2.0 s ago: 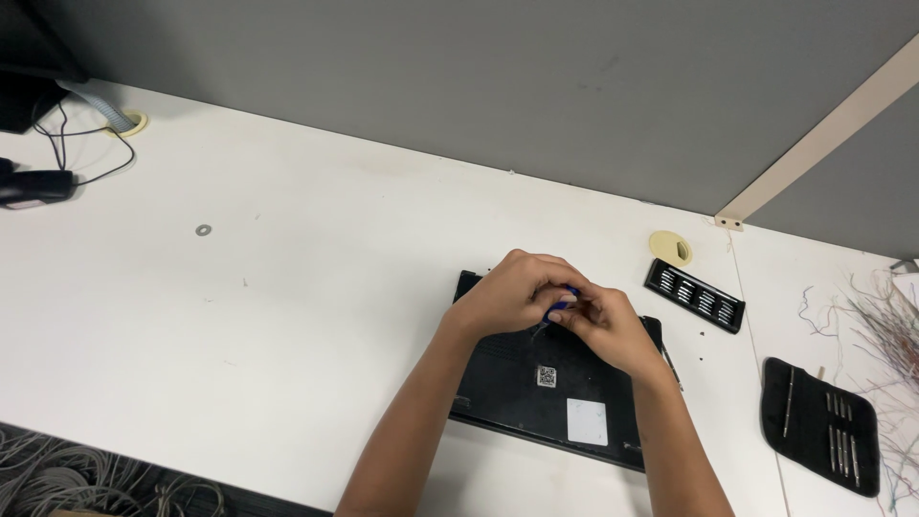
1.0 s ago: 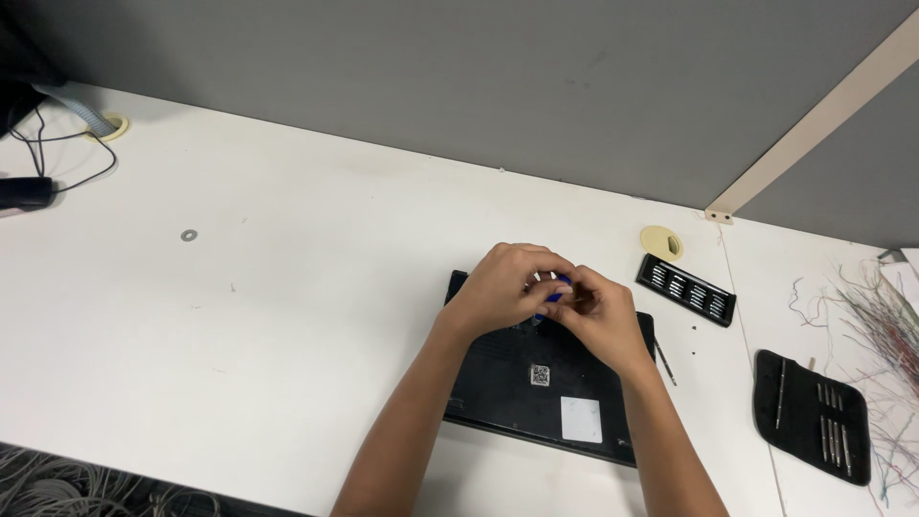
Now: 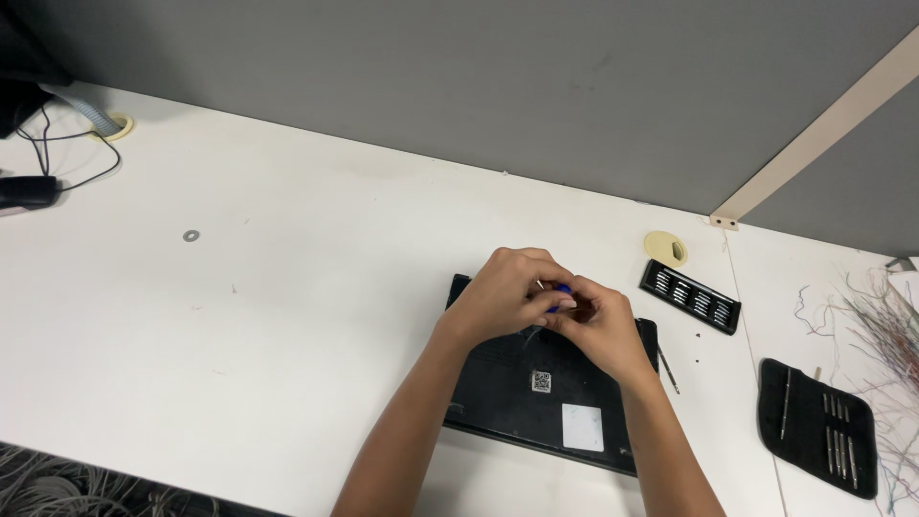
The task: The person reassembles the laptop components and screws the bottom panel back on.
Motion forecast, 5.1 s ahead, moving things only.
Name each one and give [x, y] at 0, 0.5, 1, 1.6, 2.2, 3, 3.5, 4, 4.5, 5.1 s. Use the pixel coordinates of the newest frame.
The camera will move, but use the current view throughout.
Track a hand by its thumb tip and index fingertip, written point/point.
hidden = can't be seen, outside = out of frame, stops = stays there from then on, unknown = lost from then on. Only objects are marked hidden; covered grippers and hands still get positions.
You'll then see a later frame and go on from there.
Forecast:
right hand: [543, 318]/[548, 305] [548, 318]/[550, 288] [547, 317]/[550, 282] [550, 313]/[553, 297] [546, 310]/[551, 305] [554, 308]/[551, 309] [549, 317]/[551, 316] [541, 328]/[544, 317] [543, 321]/[546, 316] [541, 329]/[547, 326]

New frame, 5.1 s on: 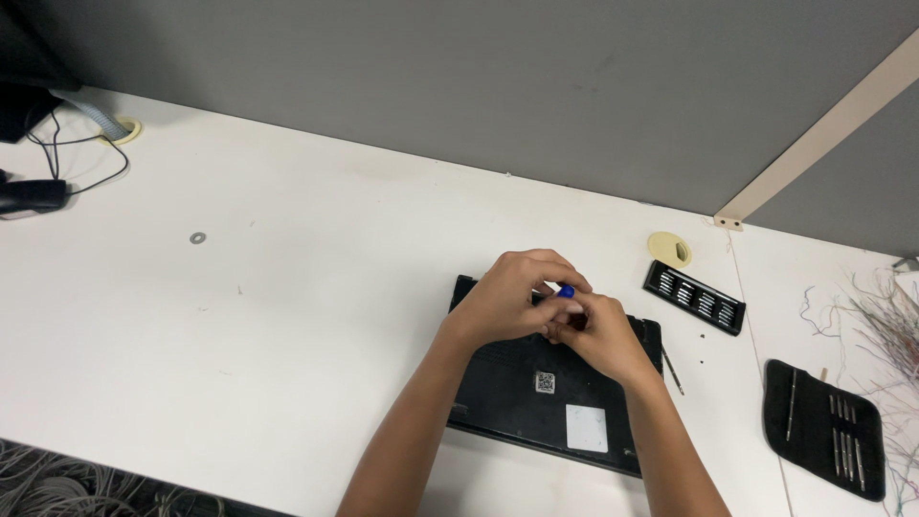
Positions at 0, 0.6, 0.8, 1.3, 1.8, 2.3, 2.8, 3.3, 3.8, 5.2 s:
blue-handled screwdriver: [551, 314] [557, 317] [555, 317] [557, 316] [556, 315] [559, 317] [551, 319] [547, 313] [543, 304] [466, 301]
left hand: [571, 302]/[586, 288] [573, 306]/[584, 296] [581, 311]/[579, 291] [575, 305]/[587, 298] [582, 306]/[587, 292] [579, 306]/[587, 297] [580, 314]/[571, 293] [559, 313]/[571, 291] [566, 289]/[575, 260] [480, 276]/[497, 272]
right hand: [545, 328]/[551, 326] [551, 331]/[553, 329] [546, 334]/[555, 332] [554, 334]/[556, 329] [552, 333]/[551, 326] [555, 335]/[556, 328] [547, 334]/[550, 326] [540, 336]/[539, 329] [533, 327]/[542, 319] [460, 318]/[464, 316]

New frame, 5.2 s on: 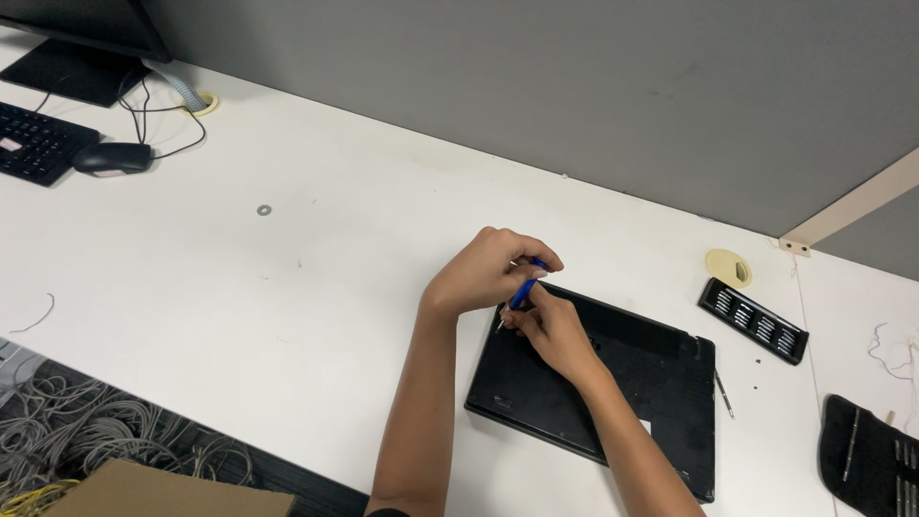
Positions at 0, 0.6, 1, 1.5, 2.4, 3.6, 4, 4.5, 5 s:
left hand: [539, 271]/[556, 268] [540, 270]/[553, 270] [534, 282]/[540, 274] [533, 298]/[546, 289] [531, 286]/[539, 278] [527, 286]/[540, 280] [529, 288]/[539, 280] [536, 288]/[540, 275] [533, 295]/[545, 282]
right hand: [510, 311]/[514, 310] [511, 310]/[513, 306] [495, 315]/[521, 317] [506, 314]/[507, 309] [513, 307]/[508, 288] [510, 312]/[505, 298] [513, 312]/[507, 296] [507, 316]/[510, 294] [511, 320]/[514, 306]

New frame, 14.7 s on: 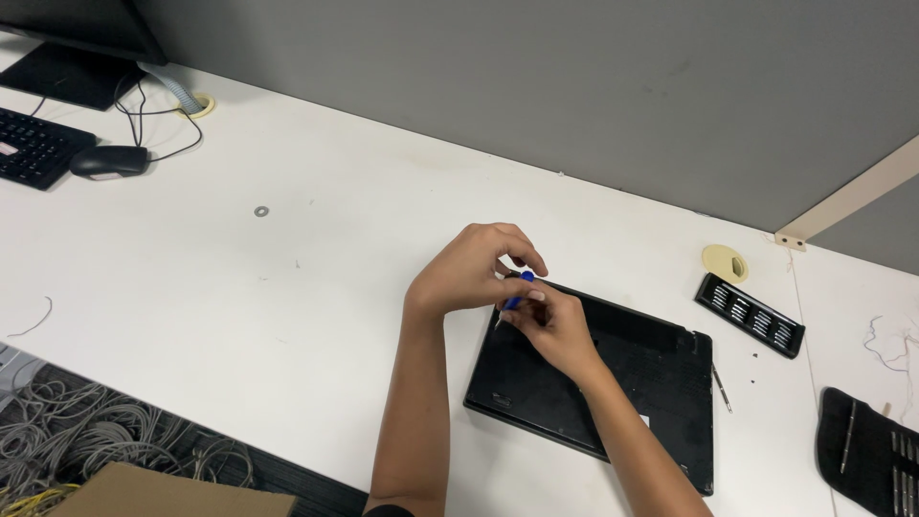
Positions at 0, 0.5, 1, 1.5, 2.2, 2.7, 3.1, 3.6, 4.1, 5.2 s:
blue-handled screwdriver: [514, 300] [515, 302] [512, 300] [516, 298] [514, 300] [518, 296] [519, 302] [504, 327] [492, 344] [486, 361]
left hand: [537, 287]/[542, 272] [541, 289]/[540, 268] [539, 287]/[535, 273] [528, 285]/[538, 273] [530, 287]/[537, 272] [530, 281]/[541, 266] [552, 272]/[553, 247] [524, 305]/[530, 293] [504, 324]/[514, 312] [489, 359]/[502, 348]
right hand: [507, 312]/[507, 299] [506, 315]/[508, 296] [509, 312]/[513, 299] [509, 315]/[512, 299] [506, 315]/[512, 302] [505, 312]/[512, 297] [506, 312]/[509, 302] [489, 351]/[495, 334] [479, 366]/[493, 352] [483, 371]/[480, 365]

